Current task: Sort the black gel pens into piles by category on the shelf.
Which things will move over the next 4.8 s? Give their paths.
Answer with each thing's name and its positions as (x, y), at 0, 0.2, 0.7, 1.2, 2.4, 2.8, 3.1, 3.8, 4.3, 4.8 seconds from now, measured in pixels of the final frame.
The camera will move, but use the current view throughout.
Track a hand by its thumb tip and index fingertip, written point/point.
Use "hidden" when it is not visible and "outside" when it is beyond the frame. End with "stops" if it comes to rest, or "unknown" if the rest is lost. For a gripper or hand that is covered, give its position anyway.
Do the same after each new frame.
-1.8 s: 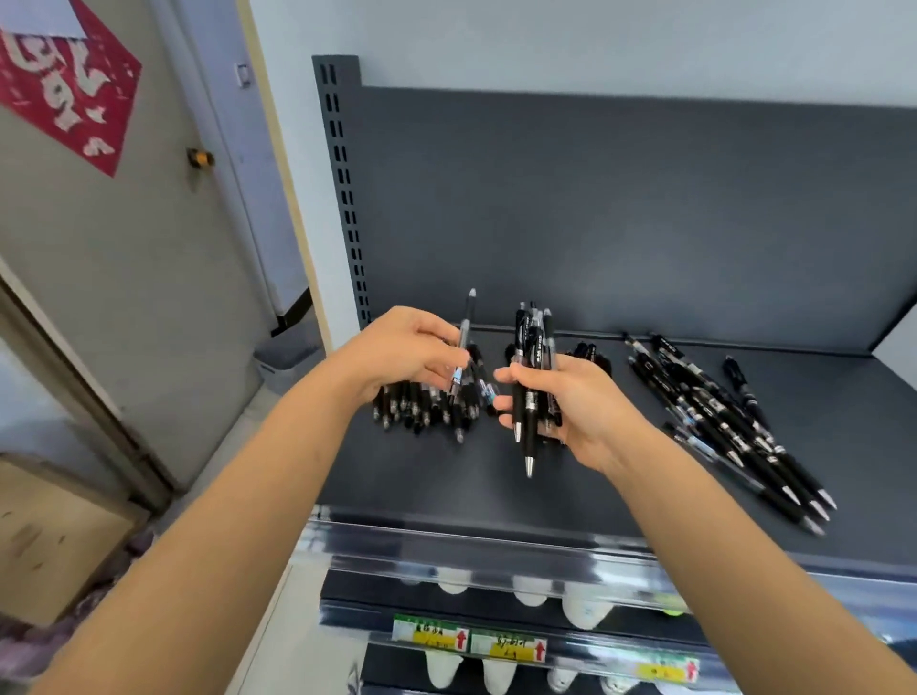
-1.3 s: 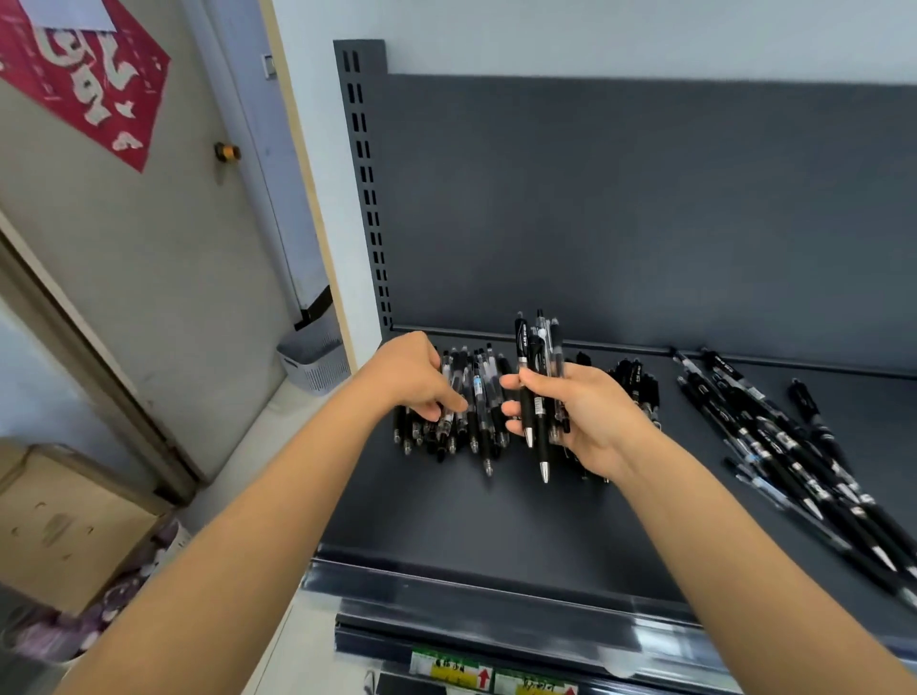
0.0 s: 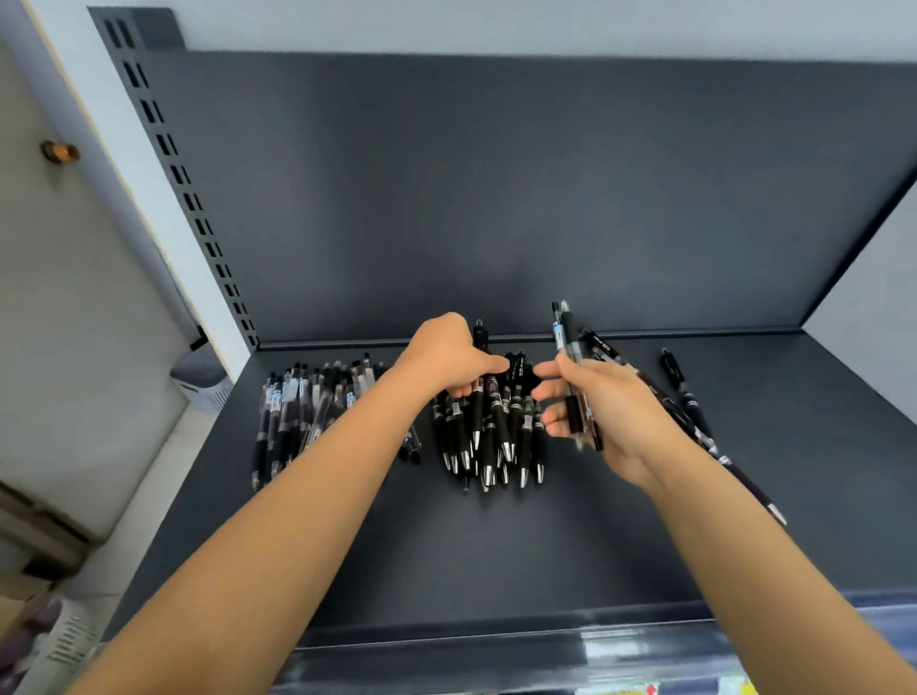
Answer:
bunch of mixed gel pens: (573, 375) (560, 376) (487, 363) (342, 407) hidden hidden hidden hidden hidden hidden
bunch of mixed gel pens: hidden hidden hidden hidden hidden (730, 427) (735, 435) (749, 395) (656, 362) (669, 366)
left hand: (507, 359)/(470, 369) (506, 356)/(457, 362) (469, 301)/(460, 339) (339, 355)/(325, 379) (707, 412)/(658, 389) (709, 424)/(644, 397) (672, 412)/(667, 423) (644, 366)/(646, 385) (615, 342)/(618, 358) (597, 351)/(599, 376)
right hand: (555, 355)/(531, 371) (541, 360)/(517, 370) (460, 344)/(440, 350) (359, 384)/(370, 366) (745, 403)/(741, 392) (712, 418)/(735, 418) (704, 421)/(745, 429) (717, 372)/(737, 393) (642, 370)/(667, 365) (652, 377)/(681, 365)

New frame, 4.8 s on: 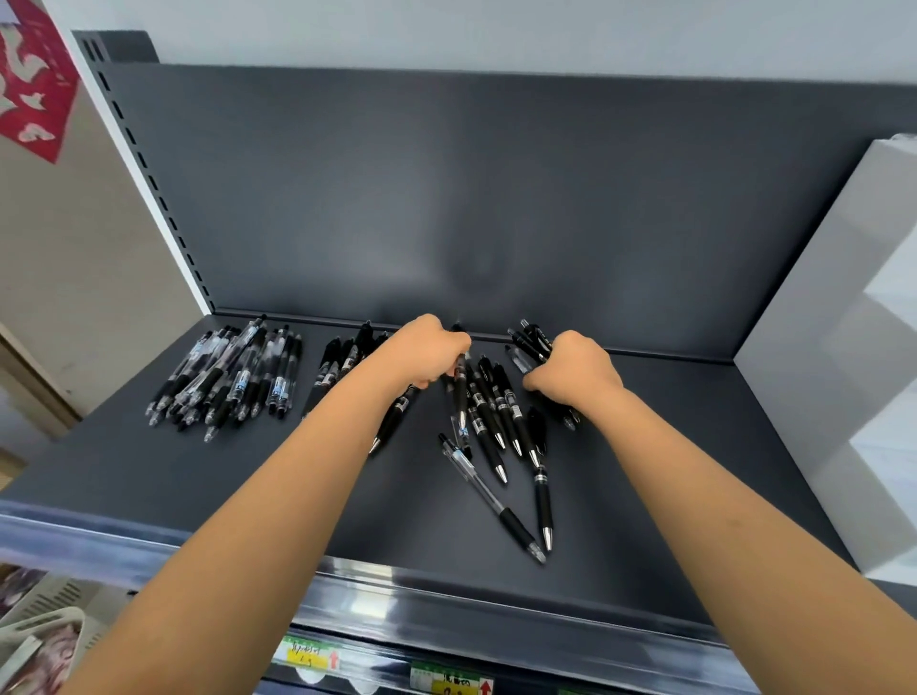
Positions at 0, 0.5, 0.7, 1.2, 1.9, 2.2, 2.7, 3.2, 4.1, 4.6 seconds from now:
bunch of mixed gel pens: (546, 373) (565, 361) (533, 360) (520, 366) (392, 346) (399, 378) (333, 361) (294, 367) (289, 353) (412, 367)
black gel pen: hidden (496, 413) (487, 396) (459, 375) (340, 363) (353, 378) hidden hidden hidden hidden
transparent-barrel gel pen: hidden hidden hidden hidden hidden hidden (320, 335) (213, 344) hidden hidden
black gel pen: hidden hidden hidden hidden hidden hidden hidden hidden (285, 342) (368, 339)
left hand: (462, 346)/(452, 368) (489, 377)/(494, 388) (484, 362)/(481, 380) (457, 342)/(454, 361) (352, 331)/(343, 348) (369, 342)/(346, 363) (337, 304)/(334, 334) (238, 323)/(204, 339) (290, 310)/(291, 326) (377, 320)/(369, 321)
right hand: (532, 382)/(555, 372) (538, 360)/(555, 357) (500, 365)/(525, 361) (483, 369)/(508, 362) (362, 304)/(370, 334) (367, 348)/(364, 354) (292, 320)/(297, 334) (274, 349)/(278, 353) (282, 330)/(265, 329) (383, 351)/(392, 343)

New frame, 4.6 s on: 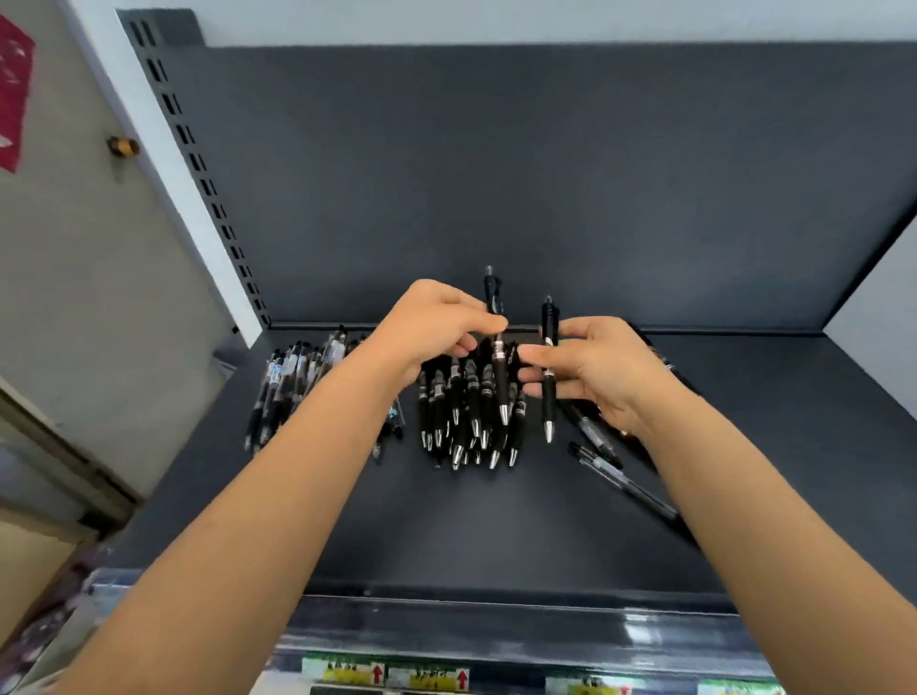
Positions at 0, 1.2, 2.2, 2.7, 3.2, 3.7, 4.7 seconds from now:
bunch of mixed gel pens: (549, 370) (542, 401) hidden hidden hidden hidden hidden
pair of black gel pens: hidden hidden (674, 402) (674, 402) (697, 401) (640, 385) (401, 373)
transparent-barrel gel pen: hidden (589, 414) (646, 411) (673, 410) (691, 394) (556, 391) (298, 385)
left hand: (505, 322)/(496, 324) (542, 363)/(480, 318) (698, 407)/(662, 383) (728, 402)/(693, 391) (727, 392)/(716, 393) (721, 399)/(662, 402) (309, 351)/(296, 366)
right hand: (518, 356)/(518, 346) (585, 367)/(585, 350) (710, 385)/(724, 368) (751, 377)/(743, 375) (774, 354)/(764, 365) (662, 333)/(640, 368) (376, 331)/(371, 350)

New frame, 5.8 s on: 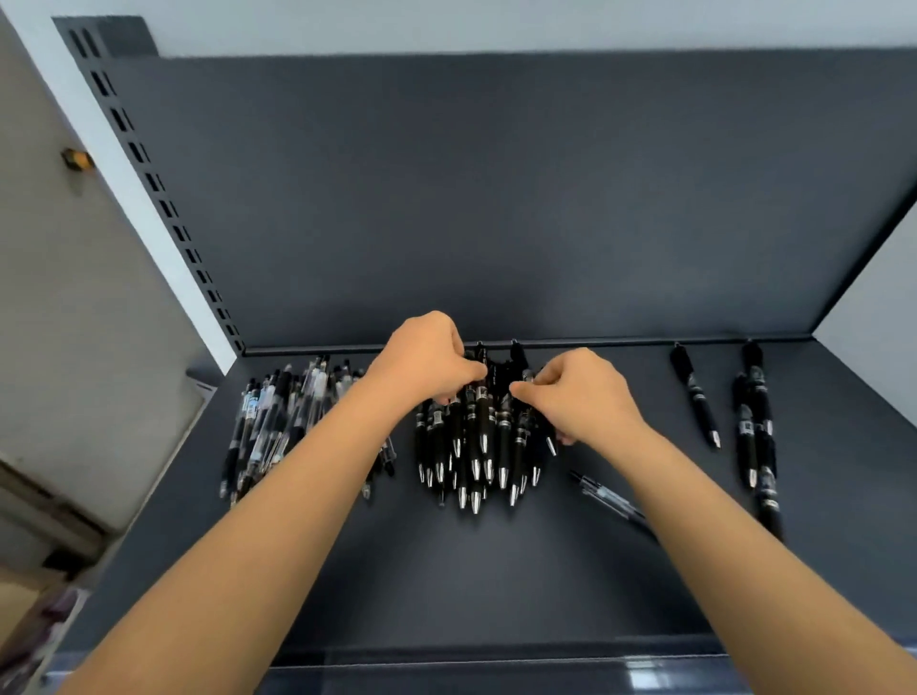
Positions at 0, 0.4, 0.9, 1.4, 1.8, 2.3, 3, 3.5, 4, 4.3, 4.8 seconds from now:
pair of black gel pens: (509, 404) (514, 426) hidden hidden hidden hidden hidden hidden hidden hidden hidden
transparent-barrel gel pen: (628, 510) (628, 510) (628, 510) (687, 490) (662, 459) (681, 405) (303, 387) (289, 418) hidden hidden hidden
black gel pen: (758, 387) (758, 387) (758, 387) (786, 384) (787, 392) (792, 374) (484, 379) (359, 391) (366, 384) (383, 384) (561, 396)
black gel pen: (745, 430) (745, 430) (745, 430) (745, 430) (745, 430) (757, 405) (462, 418) (340, 412) (352, 410) (357, 417) (486, 396)
left hand: (483, 362)/(462, 365) (517, 338)/(494, 316) (647, 514)/(682, 498) (705, 420)/(719, 418) (688, 425)/(672, 449) (715, 374)/(692, 396) (318, 359)/(296, 387) (290, 384)/(272, 368) (307, 367)/(288, 358) (325, 326)/(320, 344) (518, 380)/(487, 375)
right hand: (516, 378)/(540, 404) (551, 364)/(558, 388) (750, 424)/(757, 418) (765, 386)/(791, 412) (773, 387)/(796, 391) (761, 355)/(792, 382) (456, 352)/(468, 383) (351, 361)/(349, 391) (359, 357)/(357, 389) (366, 349)/(372, 379) (527, 370)/(563, 396)

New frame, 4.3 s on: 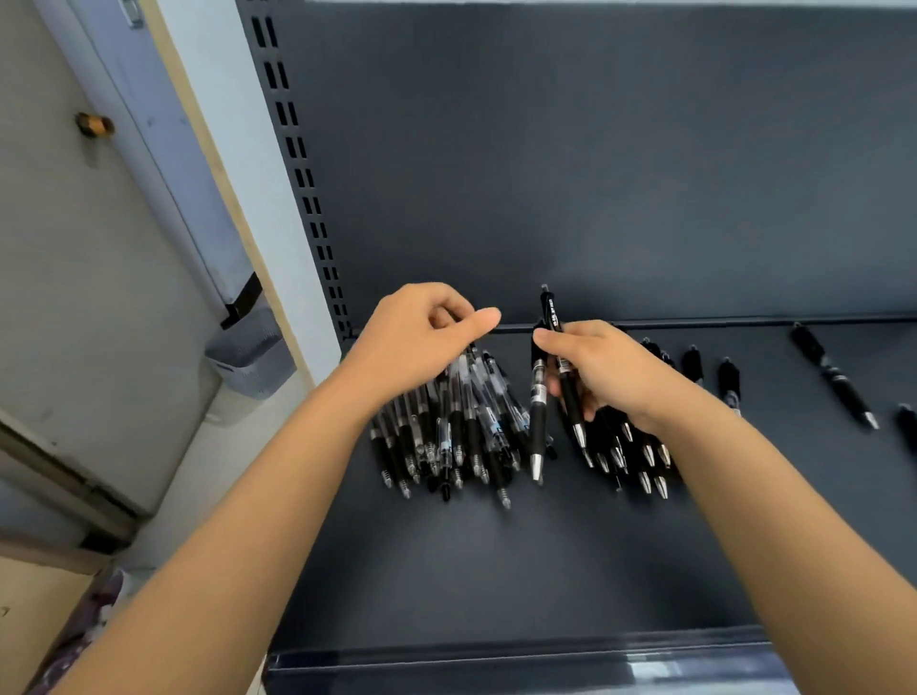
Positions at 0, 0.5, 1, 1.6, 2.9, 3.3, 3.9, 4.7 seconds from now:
black gel pen: (565, 367) (747, 379) (743, 426) hidden hidden hidden hidden hidden
black gel pen: (537, 401) (667, 380) hidden hidden hidden hidden hidden hidden
black gel pen: (832, 375) (832, 375) (832, 375) (830, 376) (641, 403) hidden hidden hidden
black gel pen: outside outside outside outside (743, 416) (724, 406) hidden hidden
left hand: (500, 306)/(481, 325) (698, 363)/(649, 358) (702, 364)/(678, 347) (889, 375)/(850, 385) (718, 378)/(676, 369) (722, 368)/(688, 356) (600, 366)/(565, 360) (439, 373)/(386, 398)
right hand: (530, 330)/(540, 361) (694, 352)/(742, 379) (727, 389)/(723, 375) outside (738, 372)/(762, 410) (724, 371)/(727, 370) (633, 368)/(627, 341) (441, 381)/(479, 378)

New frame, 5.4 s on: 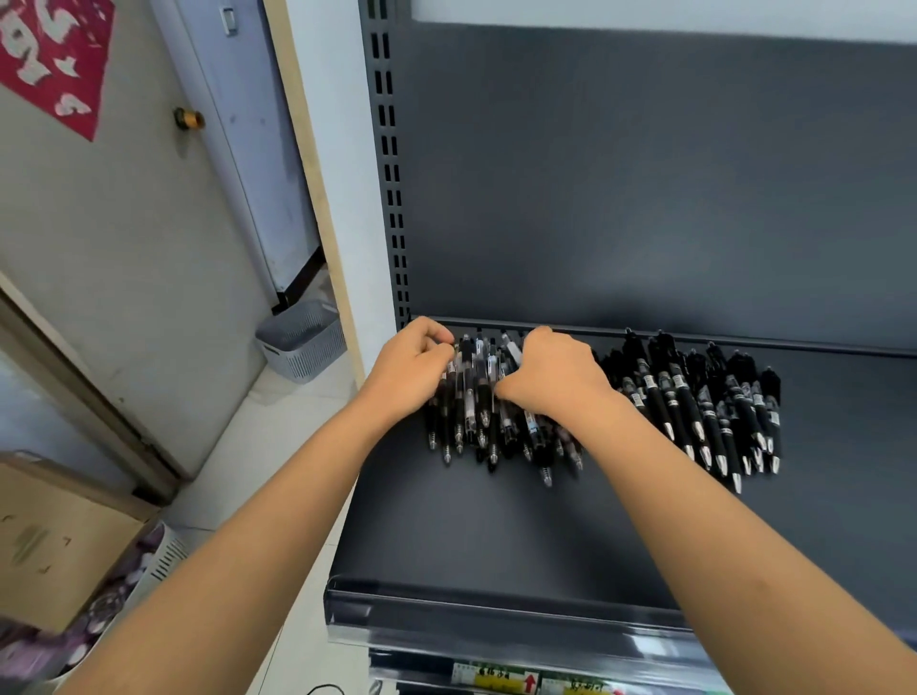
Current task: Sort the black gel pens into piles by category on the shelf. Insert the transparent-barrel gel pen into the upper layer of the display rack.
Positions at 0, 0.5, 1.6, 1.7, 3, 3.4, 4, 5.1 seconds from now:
bunch of transparent-barrel gel pens: (523, 394) (552, 371) outside outside outside outside outside outside
left hand: (444, 350)/(454, 344) (503, 318)/(492, 333) outside outside outside outside outside outside
right hand: (510, 378)/(532, 363) (519, 331)/(515, 354) outside outside outside outside outside outside

